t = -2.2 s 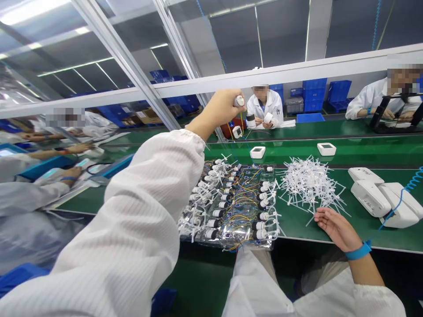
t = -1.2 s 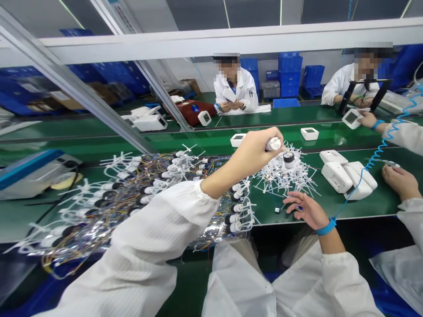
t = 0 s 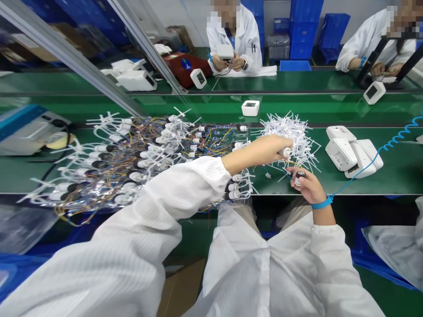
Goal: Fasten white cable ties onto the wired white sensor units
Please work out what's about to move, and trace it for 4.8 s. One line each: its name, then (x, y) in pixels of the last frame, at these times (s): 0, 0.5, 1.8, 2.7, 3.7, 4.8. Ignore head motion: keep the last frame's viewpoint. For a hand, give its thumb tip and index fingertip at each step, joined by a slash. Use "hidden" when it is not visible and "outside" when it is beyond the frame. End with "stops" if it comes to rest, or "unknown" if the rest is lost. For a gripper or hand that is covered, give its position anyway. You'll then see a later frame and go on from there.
white and black wired sensor unit: (286, 152) (268, 150) (280, 169) (278, 166) (282, 180) (286, 177)
white and black wired sensor unit: (299, 179) (331, 194) (319, 200) (297, 200) hidden (300, 193)
left hand: (284, 157)/(283, 157) (268, 156)/(271, 150) (287, 179)/(281, 174) (286, 177)/(280, 171) (291, 196)/(289, 189) (303, 191)/(296, 184)
right hand: (296, 178)/(294, 176) (335, 190)/(324, 196) (317, 197)/(311, 196) (290, 203)/(289, 199) unknown

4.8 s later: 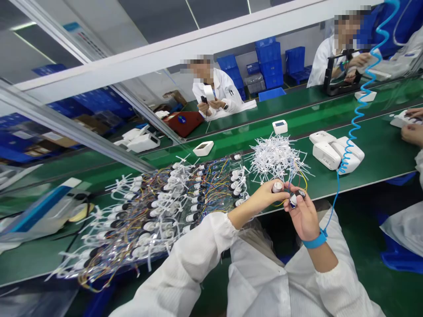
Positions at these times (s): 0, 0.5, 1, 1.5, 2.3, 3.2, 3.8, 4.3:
white and black wired sensor unit: (278, 188) (268, 194) hidden hidden (256, 188) stops
white and black wired sensor unit: (295, 199) (302, 200) (304, 201) (307, 198) (284, 205) (272, 191) (268, 194) (268, 193)
left hand: (295, 196)/(290, 191) (268, 200)/(269, 197) (266, 191)/(268, 195) (264, 202)/(271, 199) (286, 207)/(286, 201) (282, 189)/(285, 191) (264, 185)/(273, 191) (261, 184)/(269, 187)
right hand: (297, 194)/(291, 190) (304, 195)/(298, 191) (305, 197)/(300, 192) (307, 192)/(302, 186) (295, 210)/(275, 196) (276, 187)/(266, 179) (288, 179)/(289, 177) (286, 175)/(288, 175)

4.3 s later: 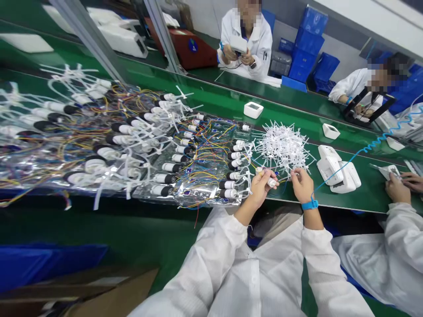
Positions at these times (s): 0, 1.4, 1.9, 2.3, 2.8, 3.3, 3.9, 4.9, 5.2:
white cable tie: (293, 175) (306, 182) (297, 177) (298, 178) (297, 177) (300, 179) (300, 179) (296, 179) (296, 178)
left hand: (272, 170)/(273, 177) (274, 173)/(274, 181) (279, 181)/(276, 175) (284, 181)/(279, 176) (286, 183)/(281, 177) stops
right hand: (291, 173)/(290, 174) (307, 180)/(304, 176) (295, 176)/(292, 176) (291, 178)/(290, 177) (292, 176)/(293, 180) (295, 176)/(295, 176) (289, 178)/(291, 179) (287, 178)/(287, 181) (287, 179)/(287, 183)

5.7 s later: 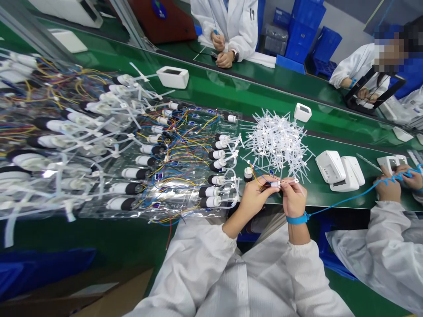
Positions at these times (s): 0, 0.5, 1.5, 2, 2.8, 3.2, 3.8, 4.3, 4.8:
white cable tie: (293, 180) (293, 181) (294, 184) (294, 190) (294, 180) (290, 195) (288, 201) (288, 202) (288, 196)
left hand: (279, 188)/(279, 183) (279, 187)/(279, 182) (280, 190)/(280, 184) (281, 191)/(281, 186) (279, 190)/(279, 183) (277, 187)/(278, 187) (278, 188)/(279, 188) (281, 187)/(280, 183) (275, 179)/(273, 178)
right hand: (281, 182)/(282, 186) (284, 183)/(282, 183) (283, 187)/(283, 186) (282, 189)/(284, 189) (308, 179)/(294, 175) (303, 180)/(286, 173) (282, 183)/(282, 180) (282, 186)/(284, 183) (298, 181)/(290, 175)

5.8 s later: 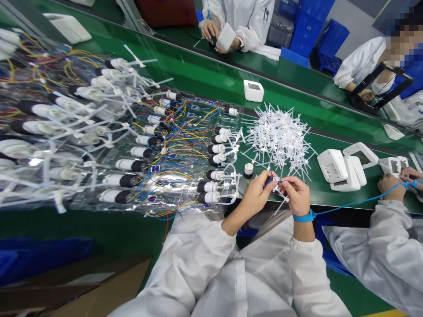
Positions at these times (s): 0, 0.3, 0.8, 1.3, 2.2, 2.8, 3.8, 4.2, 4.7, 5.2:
white and black wired sensor unit: (271, 183) (272, 184) (273, 185) (272, 184) (279, 188) (277, 189) (279, 188) (277, 189) (275, 189) (280, 190)

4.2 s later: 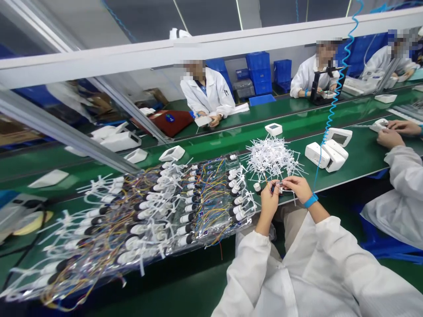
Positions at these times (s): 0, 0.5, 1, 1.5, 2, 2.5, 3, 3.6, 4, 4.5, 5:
white and black wired sensor unit: (277, 188) (277, 188) (278, 187) (278, 172) (236, 151) (225, 161) (227, 164) stops
white cable tie: (293, 196) (292, 197) (292, 195) hidden hidden hidden hidden (240, 164) stops
left hand: (279, 184)/(279, 183) (278, 184)/(279, 183) (279, 185)/(279, 181) (278, 167)/(278, 168) (237, 150)/(237, 147) (228, 156)/(225, 158) (230, 160)/(225, 163) (223, 158)/(216, 158) (230, 238)/(245, 229) (263, 252)/(266, 242) (272, 238)/(275, 235)
right hand: (282, 182)/(281, 182) (281, 183)/(280, 183) (283, 183)/(282, 184) (285, 177)/(278, 170) (241, 151)/(240, 154) (229, 164)/(234, 164) (233, 166)/(237, 165) (226, 161)/(236, 163) (258, 166)/(256, 168) (264, 190)/(266, 192) (260, 186)/(260, 185)

